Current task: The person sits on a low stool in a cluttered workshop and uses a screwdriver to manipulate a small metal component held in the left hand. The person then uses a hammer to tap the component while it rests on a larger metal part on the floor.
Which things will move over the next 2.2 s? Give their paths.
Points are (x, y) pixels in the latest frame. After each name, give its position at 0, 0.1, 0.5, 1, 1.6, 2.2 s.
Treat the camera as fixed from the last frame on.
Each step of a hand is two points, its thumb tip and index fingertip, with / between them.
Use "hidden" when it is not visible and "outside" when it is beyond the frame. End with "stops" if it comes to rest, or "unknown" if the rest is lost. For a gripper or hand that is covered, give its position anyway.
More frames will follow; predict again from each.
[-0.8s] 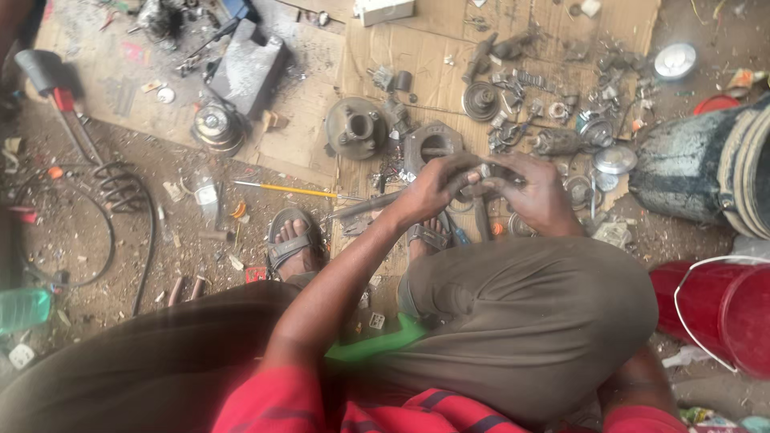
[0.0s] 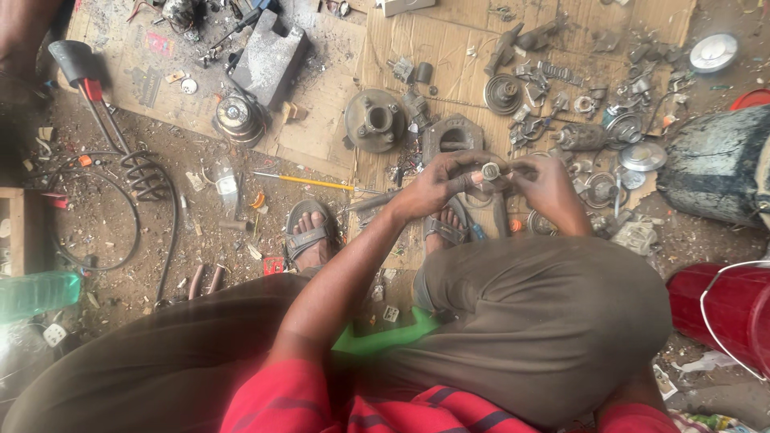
small cylindrical metal component: (491, 172) (487, 174) (477, 165) (474, 166) (451, 163) (400, 122)
left hand: (483, 181)/(502, 164) (481, 182)/(498, 165) (467, 176)/(477, 159) (465, 170)/(477, 158) (447, 168)/(458, 156) (400, 133)/(398, 111)
right hand: (512, 174)/(507, 165) (505, 163)/(503, 154) (477, 176)/(482, 155) (497, 159)/(493, 154) (480, 186)/(477, 174) (450, 206)/(447, 202)

